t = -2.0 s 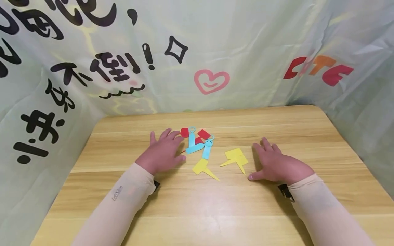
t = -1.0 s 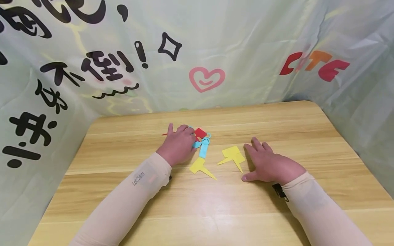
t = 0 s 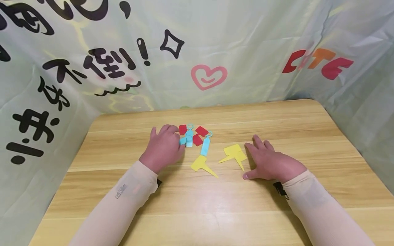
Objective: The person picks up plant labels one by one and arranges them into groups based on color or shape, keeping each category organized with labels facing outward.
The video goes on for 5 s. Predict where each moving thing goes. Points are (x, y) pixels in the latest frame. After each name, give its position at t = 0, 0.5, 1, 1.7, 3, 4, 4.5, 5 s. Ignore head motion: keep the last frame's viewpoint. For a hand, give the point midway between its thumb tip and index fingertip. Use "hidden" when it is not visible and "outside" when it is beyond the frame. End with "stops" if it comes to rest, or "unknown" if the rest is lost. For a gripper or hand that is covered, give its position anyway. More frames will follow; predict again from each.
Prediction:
blue ring-top plant tag: (183, 140) (171, 148) (163, 153) (161, 157) (159, 170) stops
left hand: (182, 149) (168, 159) (162, 163) (162, 166) (158, 172) (158, 176) stops
right hand: (248, 161) (247, 161) (247, 162) (247, 162) (247, 162) (229, 148) (192, 137) (191, 138)

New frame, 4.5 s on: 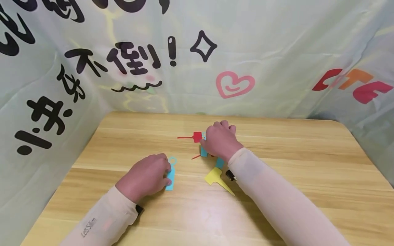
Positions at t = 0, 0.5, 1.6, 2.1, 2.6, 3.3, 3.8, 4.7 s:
blue ring-top plant tag: (204, 147) (204, 149) (184, 174) (182, 176) stops
left hand: (171, 184) (171, 185) (170, 185) (170, 184) (169, 183) (184, 176) (184, 179) (184, 180)
right hand: (211, 146) (209, 147) (189, 174) (186, 178) (184, 178) (230, 147) (227, 159) (231, 158)

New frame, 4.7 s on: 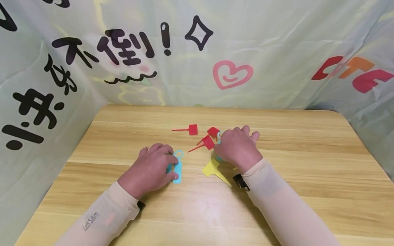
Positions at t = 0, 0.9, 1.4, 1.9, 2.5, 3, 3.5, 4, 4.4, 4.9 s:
blue ring-top plant tag: (219, 148) (193, 169) (189, 168) (192, 171) stops
left hand: (181, 173) (180, 173) (181, 173) (181, 173) (181, 173) (180, 172) (188, 173) (191, 182) stops
right hand: (229, 151) (200, 173) (196, 174) (203, 164) (196, 174) (199, 162) (216, 148) (221, 139) (218, 161) (225, 177)

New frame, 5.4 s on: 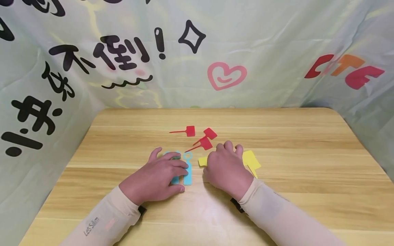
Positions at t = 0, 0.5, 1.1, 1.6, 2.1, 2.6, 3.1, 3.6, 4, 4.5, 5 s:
yellow T-shaped plant label: (248, 157) (248, 157) (248, 157) (248, 157) (248, 157) (248, 156) (247, 157) (246, 154) (236, 152) (222, 156) (222, 157)
left hand: (189, 182) (189, 181) (189, 181) (203, 185) (211, 187) stops
right hand: (217, 173) (212, 171) (213, 171) (233, 150) (256, 153) (261, 168) (262, 167) (259, 166) (246, 165) (233, 169) (232, 170)

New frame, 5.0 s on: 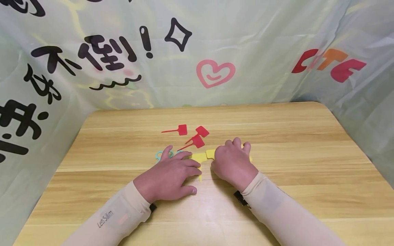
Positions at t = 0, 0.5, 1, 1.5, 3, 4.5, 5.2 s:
yellow T-shaped plant label: hidden hidden hidden hidden (251, 159) (244, 158) (241, 158)
right hand: (224, 167) (225, 168) (225, 168) (224, 168) (237, 162) (256, 180) (254, 180)

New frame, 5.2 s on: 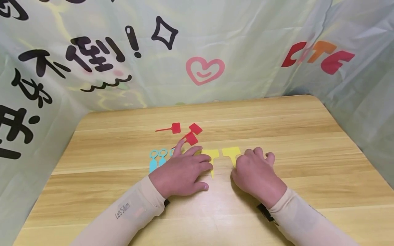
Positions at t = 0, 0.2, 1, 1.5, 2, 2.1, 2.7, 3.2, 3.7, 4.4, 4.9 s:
red plant label with thin stem: (195, 128) (195, 128) (195, 128) (191, 130) (191, 130) (191, 130) (216, 125) (221, 128) (221, 128) (220, 127) (225, 128)
right hand: (245, 175) (245, 175) (209, 144) (192, 136) (194, 133) (195, 132) (222, 128) (229, 132) (227, 132) (224, 132) (200, 144)

